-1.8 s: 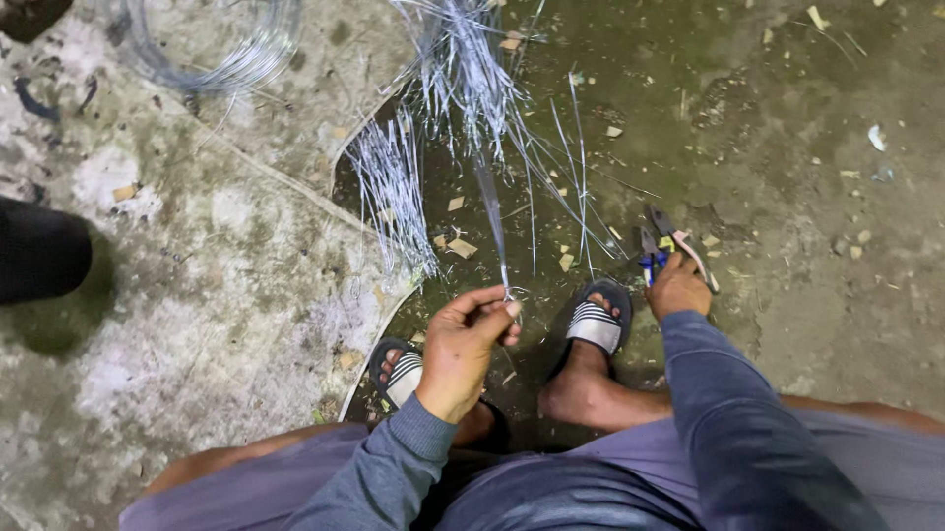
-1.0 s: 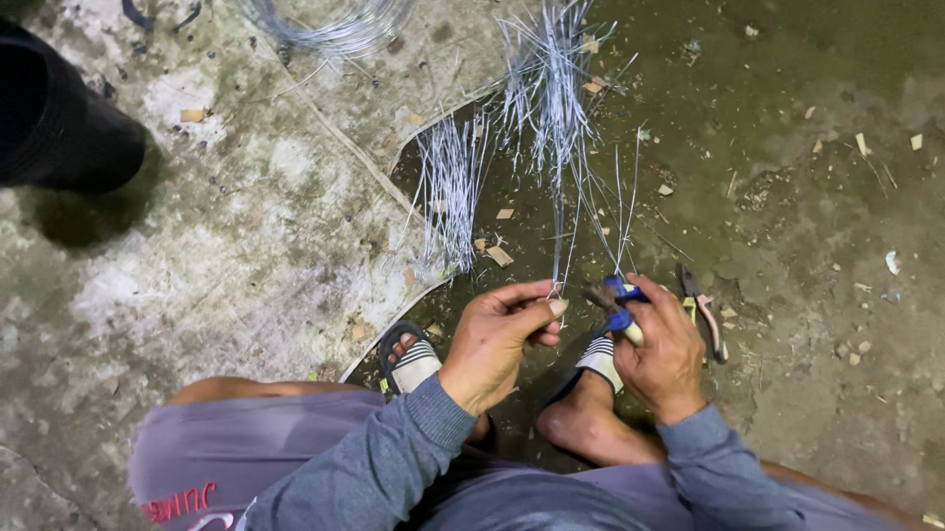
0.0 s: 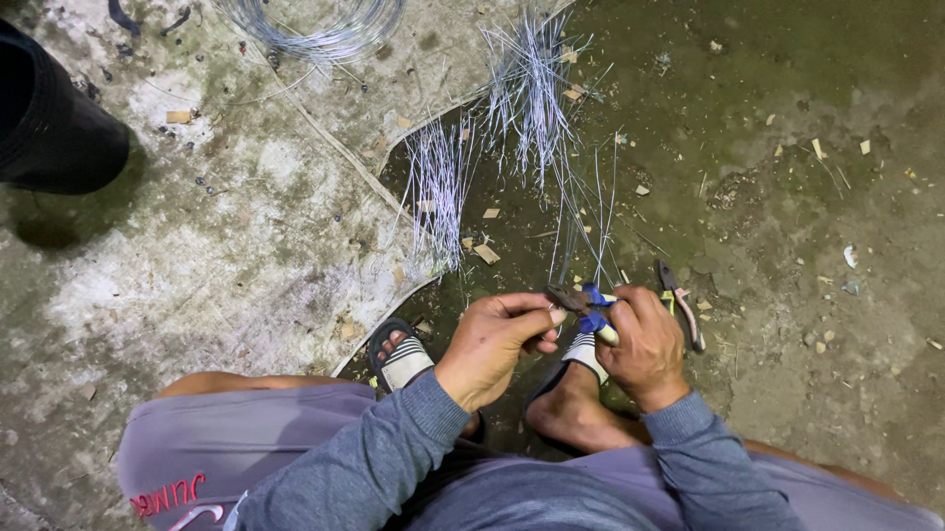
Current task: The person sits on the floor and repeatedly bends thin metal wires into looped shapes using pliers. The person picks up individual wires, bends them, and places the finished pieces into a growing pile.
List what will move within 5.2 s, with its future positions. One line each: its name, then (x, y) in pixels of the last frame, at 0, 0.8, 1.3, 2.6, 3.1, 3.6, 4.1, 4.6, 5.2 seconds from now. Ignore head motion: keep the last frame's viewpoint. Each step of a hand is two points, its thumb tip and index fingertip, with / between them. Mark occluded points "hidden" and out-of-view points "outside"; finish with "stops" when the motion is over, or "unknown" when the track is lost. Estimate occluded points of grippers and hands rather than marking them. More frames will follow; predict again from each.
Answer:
blue and cream handled pliers: (589, 310) (616, 305) (589, 325) (619, 337) (611, 352) (608, 353) (615, 352) (612, 352) (621, 368)
bundle of long wires with a twisted hook end: (561, 251) (542, 191) (564, 182) (664, 178) (688, 194) (673, 186) (669, 183) (682, 202) (676, 223)
left hand: (554, 315)/(559, 311) (548, 298)/(549, 286) (559, 308)/(561, 294) (552, 318)/(551, 306) (552, 318)/(549, 309) (551, 317)/(546, 311) (552, 319)/(550, 310) (548, 322)/(550, 308) (562, 325)/(568, 331)
right hand: (604, 326)/(614, 314) (597, 323)/(591, 312) (581, 350)/(588, 358) (607, 364)/(604, 353) (604, 379)/(599, 367) (601, 380)/(601, 361) (613, 377)/(606, 348) (613, 375)/(610, 352) (623, 388)/(618, 369)

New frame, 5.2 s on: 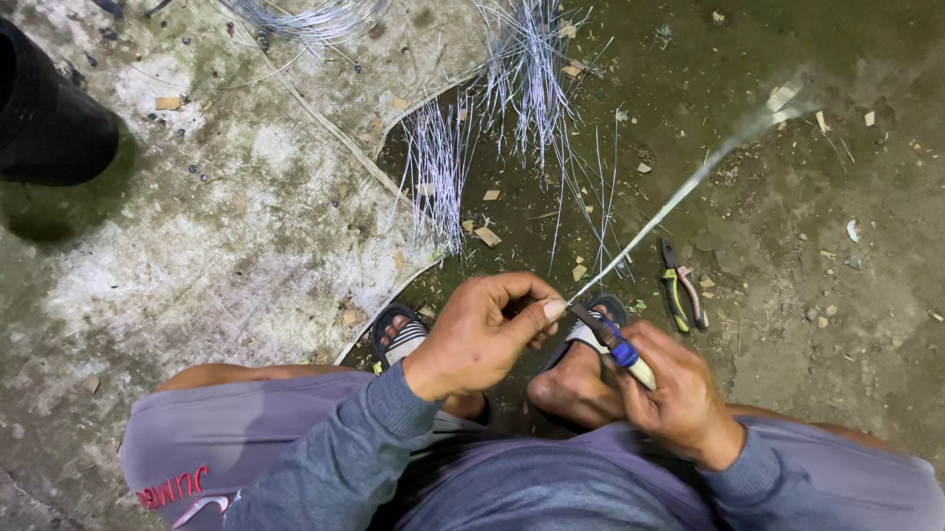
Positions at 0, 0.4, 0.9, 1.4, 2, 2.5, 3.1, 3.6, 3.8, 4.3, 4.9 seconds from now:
blue and cream handled pliers: (620, 350) (631, 345) (620, 341) (619, 341) (621, 348) (620, 359) (614, 351) (613, 348) (614, 348) (614, 343) (605, 336)
bundle of long wires with a twisted hook end: (676, 199) (665, 154) (695, 178) (682, 177) (677, 197) (691, 214) (697, 201) (686, 200) (687, 189) (715, 173) (703, 207)
left hand: (560, 307)/(565, 313) (553, 300)/(554, 290) (559, 307)/(562, 294) (559, 303)/(561, 293) (558, 303)/(560, 295) (560, 310)/(571, 325) (560, 308)/(571, 320) (558, 305)/(572, 315) (558, 307)/(572, 317) (557, 296)/(572, 307) (559, 305)/(555, 283)
right hand: (622, 369)/(616, 350) (615, 363)/(618, 348) (612, 360)/(615, 339) (611, 363)/(611, 337) (618, 367)/(617, 347) (614, 367)/(618, 353) (602, 375)/(591, 366) (599, 370)/(600, 363) (599, 370)/(601, 359) (605, 362)/(606, 339) (591, 365)/(584, 361)

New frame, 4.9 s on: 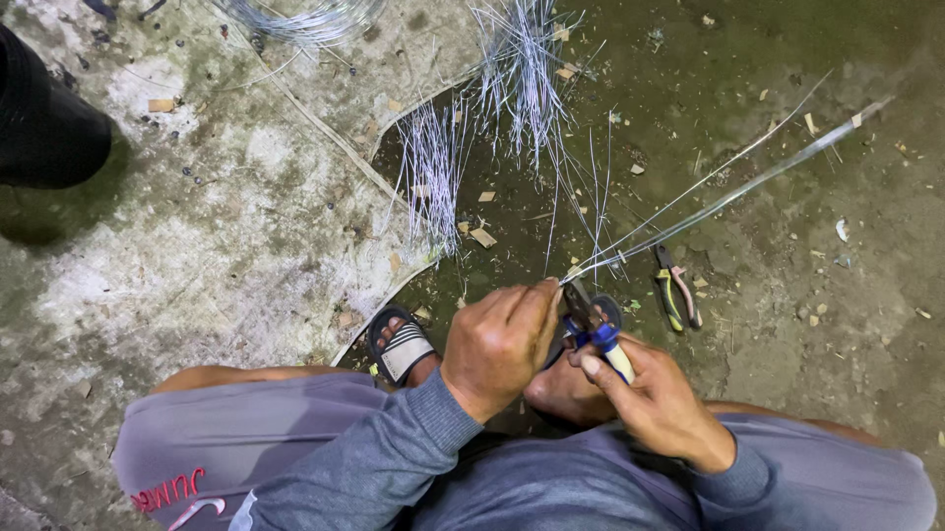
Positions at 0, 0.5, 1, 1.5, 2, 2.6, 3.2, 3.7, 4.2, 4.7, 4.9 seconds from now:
blue and cream handled pliers: (601, 335) (601, 338) (608, 341) (606, 336) (609, 336) (601, 330) (560, 332) (563, 323) hidden hidden hidden
bundle of long wires with a twisted hook end: (697, 207) (690, 208) (693, 206) (704, 202) (710, 195) (681, 187) (642, 167) (704, 199) (646, 240) (613, 245) (592, 241)
left hand: (556, 304)/(552, 282) (559, 302)/(556, 286) (558, 299)/(562, 289) (558, 299)/(563, 296) (559, 297)/(571, 308) (546, 295)/(558, 303) (524, 284)/(536, 282) (541, 298)/(551, 294) (536, 307)/(541, 301) (542, 321)/(540, 316) (541, 323)/(539, 320)
right hand: (587, 363)/(580, 359) (587, 361)/(585, 346) (598, 363)/(602, 341) (596, 358)/(596, 332) (601, 358)/(597, 332) (595, 353)/(592, 335) (565, 349)/(575, 337) (569, 338)/(578, 322) (551, 314)/(539, 303) (557, 301)/(548, 301) (545, 301)/(541, 311)

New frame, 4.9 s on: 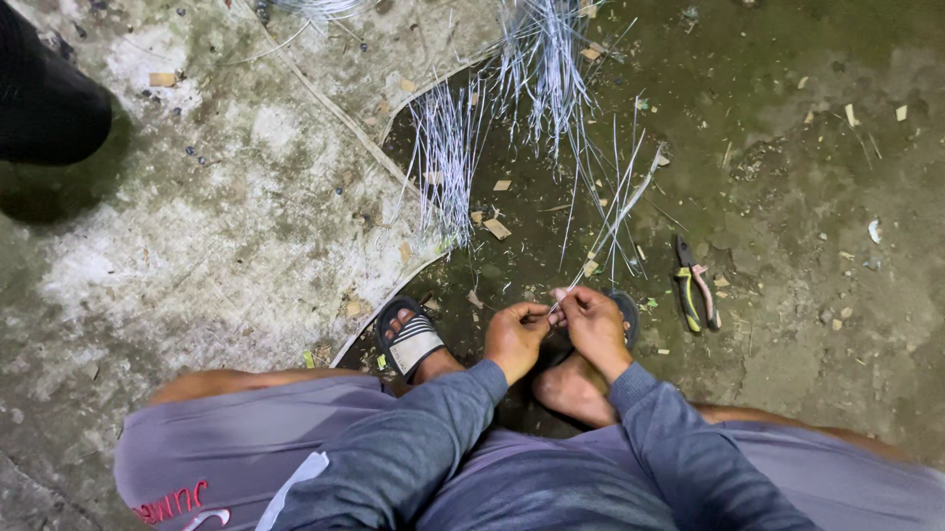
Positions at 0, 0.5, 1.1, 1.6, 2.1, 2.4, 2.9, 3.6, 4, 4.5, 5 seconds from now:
bundle of long wires with a twisted hook end: (610, 232) (594, 128) hidden hidden hidden hidden hidden hidden hidden hidden hidden
bunch of thin silver wires: hidden hidden hidden hidden hidden hidden (638, 259) (601, 216) (566, 269) (581, 253) (605, 228)
left hand: (554, 317)/(551, 313) (489, 267)/(476, 258) (406, 270)/(394, 263) (402, 271)/(399, 266) (388, 209)/(382, 196) (382, 161)/(380, 139) (605, 258)/(604, 188) (556, 246)/(573, 201) (557, 252)/(578, 208) (565, 269)/(585, 239) (576, 254)/(599, 263)
right hand: (558, 293)/(553, 303) (583, 155)/(582, 163) (580, 299)/(576, 289) (557, 296)/(551, 293) (547, 347)/(542, 340) (571, 340)/(572, 332) (663, 284)/(673, 281) (633, 228)/(620, 214) (575, 296)/(575, 279) (592, 263)/(583, 235) (628, 198)/(622, 206)

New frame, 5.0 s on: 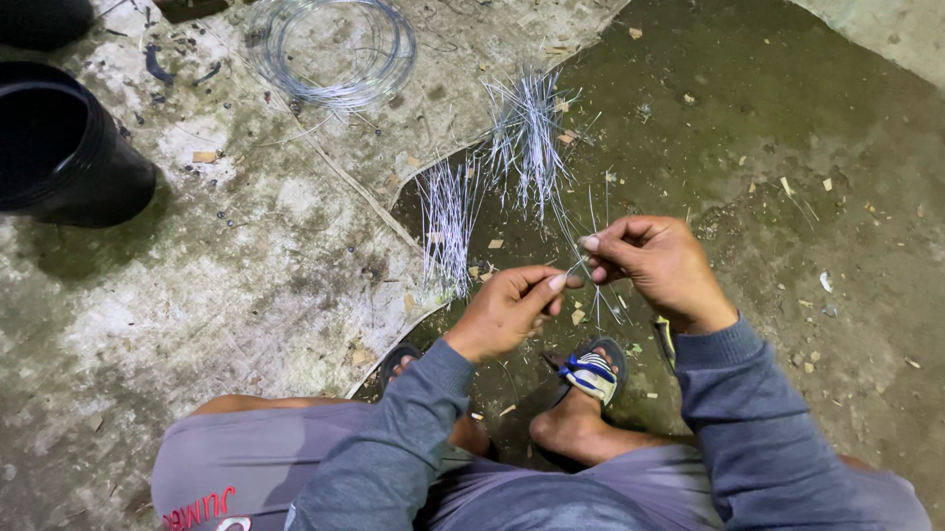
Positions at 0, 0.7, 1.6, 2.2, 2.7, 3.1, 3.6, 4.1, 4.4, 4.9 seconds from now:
bunch of thin silver wires: (577, 265) (562, 277) (603, 244) (580, 270) (593, 284) (597, 290) (593, 288) (589, 285) (580, 283) (589, 304)
left hand: (557, 285)/(575, 294) (556, 280)/(576, 290) (548, 299)/(566, 312) (572, 281)/(571, 263) (585, 297)/(585, 279) (592, 302)/(591, 289) (582, 298)/(583, 284) (576, 298)/(582, 289) (570, 293)/(573, 281) (582, 315)/(583, 302)
right hand: (592, 242)/(589, 249) (577, 254)/(576, 264) (650, 192)/(652, 201) (596, 262)/(591, 267) (604, 280)/(599, 289) (604, 290)/(605, 299) (672, 279)/(690, 254) (635, 281)/(640, 272) (606, 311)/(598, 282) (615, 320)/(611, 309)

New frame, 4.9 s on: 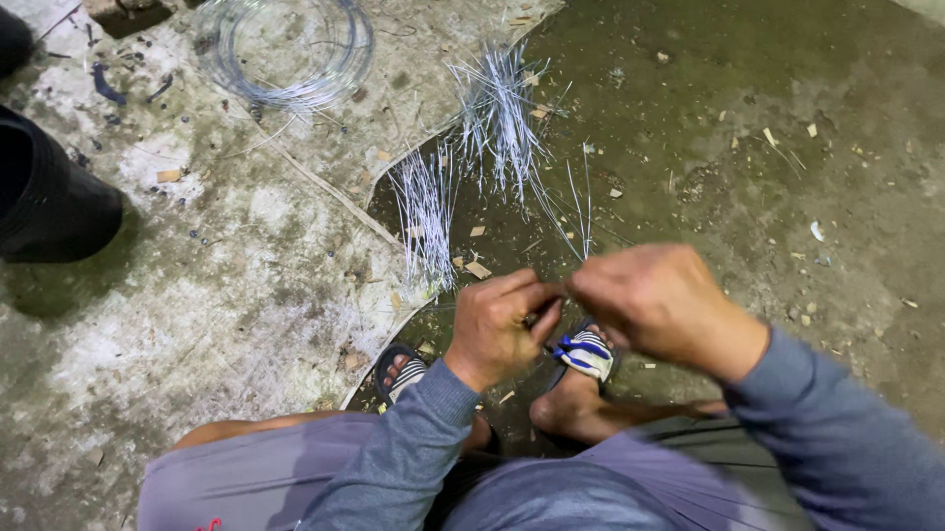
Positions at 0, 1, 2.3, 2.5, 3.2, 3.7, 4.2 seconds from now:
bunch of thin silver wires: (564, 292) (570, 300) (568, 303) (569, 304) (566, 303) (586, 327) (573, 309)
left hand: (558, 305)/(558, 291) (561, 306)/(562, 294) (557, 308)/(558, 296) (555, 311)/(558, 299) (555, 308)/(555, 297) (573, 338)/(576, 328) (567, 316)/(566, 304)
right hand: (593, 306)/(587, 295) (598, 350)/(587, 331) (580, 331)/(564, 335) (599, 328)/(590, 319) (580, 326)/(563, 334) (602, 307)/(596, 313) (584, 340)/(572, 343)

